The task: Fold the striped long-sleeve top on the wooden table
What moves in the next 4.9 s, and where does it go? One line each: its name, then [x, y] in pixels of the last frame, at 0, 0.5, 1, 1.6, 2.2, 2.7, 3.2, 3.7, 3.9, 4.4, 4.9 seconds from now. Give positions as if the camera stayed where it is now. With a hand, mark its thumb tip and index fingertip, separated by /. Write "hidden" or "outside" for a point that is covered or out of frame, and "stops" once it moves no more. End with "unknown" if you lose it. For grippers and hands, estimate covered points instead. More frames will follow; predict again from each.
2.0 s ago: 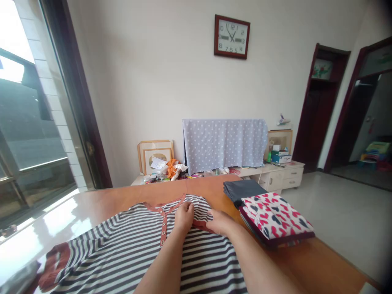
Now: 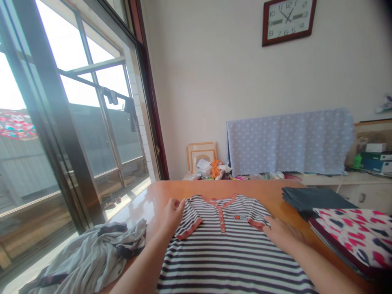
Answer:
striped top with red trim: [225, 256] [226, 255] [228, 256] [234, 283] outside outside outside outside outside outside outside
left hand: [183, 202]/[181, 206] [198, 221]/[194, 213] [199, 230]/[193, 219] outside/[183, 284] outside outside outside outside outside outside outside
right hand: [266, 225]/[265, 222] [267, 226]/[266, 224] [272, 229]/[267, 222] outside outside outside outside outside outside outside outside

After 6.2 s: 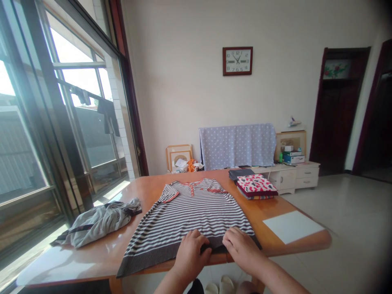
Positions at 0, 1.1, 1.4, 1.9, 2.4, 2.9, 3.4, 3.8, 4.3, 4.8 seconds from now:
left hand: [208, 251]/[209, 248] [198, 244]/[202, 245] [179, 237]/[180, 235] [159, 213]/[162, 216] [159, 212]/[163, 212] [164, 213]/[162, 209] [168, 214]/[164, 209] stops
right hand: [227, 241]/[228, 247] [236, 238]/[235, 242] [236, 236]/[235, 239] [222, 216]/[223, 222] [223, 220]/[220, 221] [223, 218]/[220, 220] [224, 217]/[222, 220] stops

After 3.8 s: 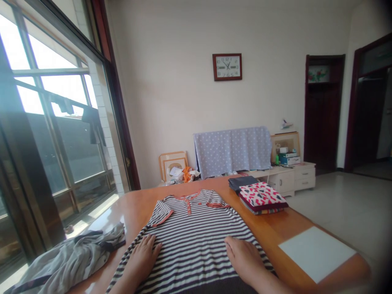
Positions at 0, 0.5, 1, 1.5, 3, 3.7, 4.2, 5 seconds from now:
striped top with red trim: [191, 237] [192, 235] [192, 235] [192, 234] [195, 236] [195, 241] [192, 265] [191, 265]

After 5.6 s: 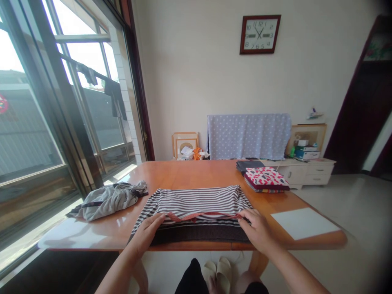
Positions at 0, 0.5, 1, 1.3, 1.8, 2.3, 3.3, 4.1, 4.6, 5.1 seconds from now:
left hand: [166, 216]/[174, 219] [168, 216]/[166, 222] [171, 214]/[170, 218] [171, 214]/[170, 218] [170, 215]/[170, 217] [169, 215]/[169, 218] [170, 197]/[164, 193] [186, 213]/[185, 202] [182, 237]/[182, 230] [170, 239]/[174, 239]
right hand: [241, 222]/[238, 223] [242, 217]/[243, 222] [243, 202]/[244, 208] [252, 206]/[254, 211] [228, 190]/[231, 185] [225, 197]/[230, 191] [225, 200]/[231, 193] [219, 202]/[223, 192] [212, 228]/[209, 231] [213, 226]/[211, 233]

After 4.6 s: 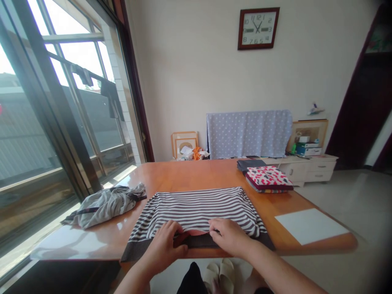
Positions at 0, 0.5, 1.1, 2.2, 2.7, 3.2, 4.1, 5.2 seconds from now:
striped top with red trim: [198, 214] [200, 215] [198, 215] [193, 211] [195, 214] [196, 216] [187, 219] [179, 219]
left hand: [181, 244]/[181, 237] [169, 247]/[173, 247] [189, 237]/[193, 227] [194, 231]/[200, 221] [199, 228]/[197, 216] [200, 227]/[194, 213] [200, 227]/[195, 214] [196, 225]/[196, 215]
right hand: [213, 234]/[211, 236] [214, 232]/[212, 239] [208, 239]/[204, 231] [243, 206]/[239, 205] [257, 205]/[257, 203] unknown

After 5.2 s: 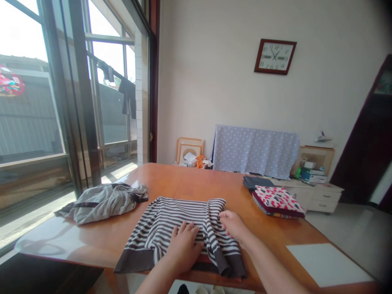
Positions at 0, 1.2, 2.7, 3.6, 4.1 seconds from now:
striped top with red trim: [183, 230] [183, 223] [184, 225] [185, 219] [186, 222]
left hand: [201, 241]/[201, 229] [210, 200]/[206, 206] [212, 204]/[208, 208] [207, 202]/[203, 197] [205, 201]/[200, 196]
right hand: [221, 220]/[217, 218] [223, 228]/[218, 223] [215, 227]/[212, 215] [221, 217]/[216, 211] [218, 208]/[217, 203]

